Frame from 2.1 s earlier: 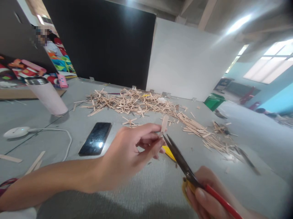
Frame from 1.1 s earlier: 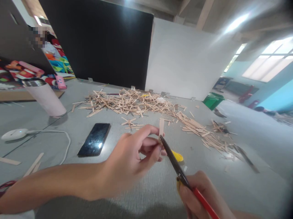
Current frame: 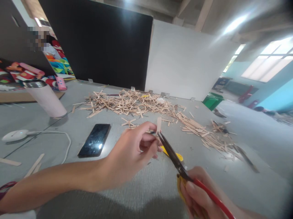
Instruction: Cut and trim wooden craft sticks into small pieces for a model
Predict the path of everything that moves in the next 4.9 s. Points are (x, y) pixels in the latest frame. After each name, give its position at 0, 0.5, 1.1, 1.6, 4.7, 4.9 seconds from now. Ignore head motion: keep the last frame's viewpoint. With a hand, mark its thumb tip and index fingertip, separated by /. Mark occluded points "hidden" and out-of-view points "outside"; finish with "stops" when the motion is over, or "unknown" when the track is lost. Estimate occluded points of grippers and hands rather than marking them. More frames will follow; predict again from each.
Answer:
scissors with red and yellow handles: (183, 173) (183, 173) (183, 172) (185, 164) (184, 152) (184, 152)
notched wooden craft stick: (158, 132) (159, 132) (158, 130) (156, 126) (137, 177) (137, 177)
left hand: (161, 144)/(161, 139) (161, 144)/(159, 140) (158, 142)/(156, 139) (158, 139)/(156, 135) unknown
right hand: (185, 182)/(186, 195) (177, 177)/(190, 206) (173, 177)/(197, 212) (182, 168)/(191, 195) (161, 132)/(158, 116) (169, 115)/(174, 99)

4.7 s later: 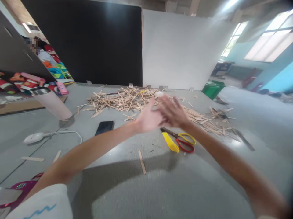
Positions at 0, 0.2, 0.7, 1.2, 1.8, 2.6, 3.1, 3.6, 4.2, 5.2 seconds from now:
scissors with red and yellow handles: (179, 137) (179, 137) (179, 137) (179, 137) (179, 137) (179, 137) (179, 137) (179, 137) (179, 137) (185, 121)
notched wooden craft stick: (142, 162) (142, 162) (142, 162) (140, 164) (156, 135) (156, 152) (158, 145) stops
notched wooden craft stick: hidden (144, 124) (144, 124) (144, 124) (147, 116) (143, 114) (145, 115) (148, 117) (148, 123) (134, 115)
plain wooden craft stick: hidden (150, 123) (150, 123) (150, 123) (150, 123) (150, 123) (149, 119) (162, 122) (159, 127) (147, 108)
right hand: (160, 123)/(156, 109) (167, 107)/(170, 91) (163, 119)/(162, 113) (145, 170)/(143, 169) (161, 135)/(160, 139) (163, 147)/(161, 149) (161, 139)/(158, 136) (172, 122)/(168, 123) (169, 128)/(166, 129) (178, 123)/(181, 129)

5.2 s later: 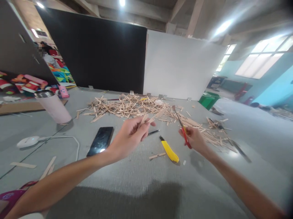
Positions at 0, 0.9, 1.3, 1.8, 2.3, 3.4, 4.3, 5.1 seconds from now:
scissors with red and yellow handles: (184, 130) (173, 157) (174, 158) (174, 158) (173, 157) (176, 137) stops
notched wooden craft stick: (143, 122) (156, 144) (156, 145) (156, 144) (153, 143) (150, 128) hidden (142, 125)
plain wooden craft stick: (154, 116) (164, 140) (165, 141) (164, 141) (159, 142) (154, 127) (182, 130) (166, 130)
star of joined craft sticks: (132, 124) (132, 124) (132, 124) (132, 124) (132, 124) (132, 124) (132, 124) (137, 130)
left hand: (151, 122)/(145, 137) (160, 144)/(163, 156) (161, 145)/(162, 159) (161, 145)/(162, 158) (161, 142)/(157, 154) (155, 128)/(152, 131) (152, 135)/(149, 135) (148, 129)/(146, 129)
right hand: (178, 131)/(181, 137) (172, 174)/(163, 162) (171, 173)/(164, 163) (167, 162)/(170, 173) (168, 163)/(168, 176) (173, 140)/(178, 143) (187, 136)/(185, 134) (167, 136)/(163, 132)

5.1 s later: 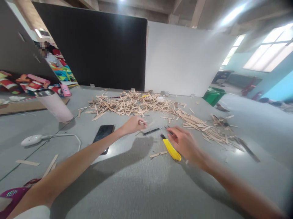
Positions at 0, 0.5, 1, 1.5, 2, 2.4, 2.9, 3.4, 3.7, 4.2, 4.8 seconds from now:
notched wooden craft stick: (158, 155) (158, 155) (158, 155) (158, 155) (158, 155) (158, 155) (158, 155) (158, 155) (158, 155) (158, 155) (175, 130)
notched wooden craft stick: (143, 123) (152, 129) (156, 130) (152, 136) (153, 130) (152, 130) (154, 132) (158, 133) (160, 135) (158, 128) (160, 137)
plain wooden craft stick: (167, 128) (164, 128) (164, 137) (167, 144) (164, 141) (166, 137) (164, 139) (163, 141) (164, 146) (163, 139) (167, 150)
star of joined craft sticks: (137, 128) hidden hidden hidden hidden hidden hidden (150, 130) stops
left hand: (149, 127)/(146, 127) (157, 126)/(156, 133) (160, 133)/(164, 125) (156, 135)/(159, 136) (159, 135)/(160, 139) (158, 135)/(161, 131) (160, 138)/(164, 135) (160, 147)/(163, 126) (159, 150)/(166, 132) (157, 137)/(160, 120) (162, 141)/(172, 138)
right hand: (168, 134)/(165, 130) (175, 134)/(172, 137) (174, 144)/(175, 154) (176, 141)/(173, 140) (178, 140)/(177, 141) (179, 141)/(180, 147) (178, 143)/(178, 149) (172, 146)/(175, 152) (172, 145)/(169, 148) (163, 149)/(166, 158) (184, 132)/(183, 132)

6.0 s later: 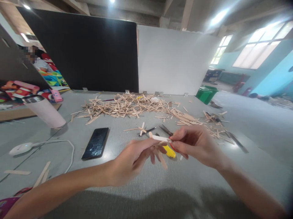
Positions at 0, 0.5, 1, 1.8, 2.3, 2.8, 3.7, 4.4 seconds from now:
notched wooden craft stick: (165, 140) (159, 148) (158, 137) (161, 147) (160, 148) (162, 151) (164, 156) (162, 150)
notched wooden craft stick: (159, 144) (162, 147) (159, 135) (160, 145) (159, 146) (160, 148) (163, 151) (160, 148)
left hand: (153, 150)/(169, 145) (154, 149)/(160, 139) (157, 141)/(156, 129) (159, 146)/(163, 146) (158, 149)/(162, 146) (158, 150)/(161, 147) (162, 155)/(162, 151) (158, 151)/(163, 145)
right hand: (171, 144)/(175, 148) (163, 153)/(170, 153) (164, 141)/(163, 141) (163, 148)/(166, 154) (162, 147)/(164, 157) (163, 147)/(163, 156) (161, 150)/(164, 157) (164, 150)/(164, 157)

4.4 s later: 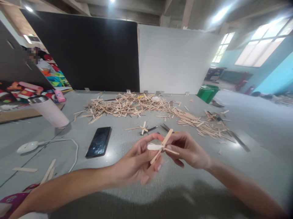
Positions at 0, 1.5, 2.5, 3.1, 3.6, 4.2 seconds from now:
notched wooden craft stick: (163, 148) (160, 146) (157, 138) (163, 145) (159, 140) (163, 144)
notched wooden craft stick: (162, 146) (160, 142) (160, 137) (162, 140) (158, 135) (161, 142)
left hand: (160, 148)/(165, 143) (164, 151)/(162, 145) (154, 147)/(149, 129) (165, 150)/(170, 148) (158, 145)/(159, 137) (157, 148)/(146, 146)
right hand: (166, 148)/(166, 155) (161, 146)/(164, 153) (159, 142)/(161, 148) (162, 143)/(164, 152) (170, 139)/(165, 134) (167, 147)/(162, 146)

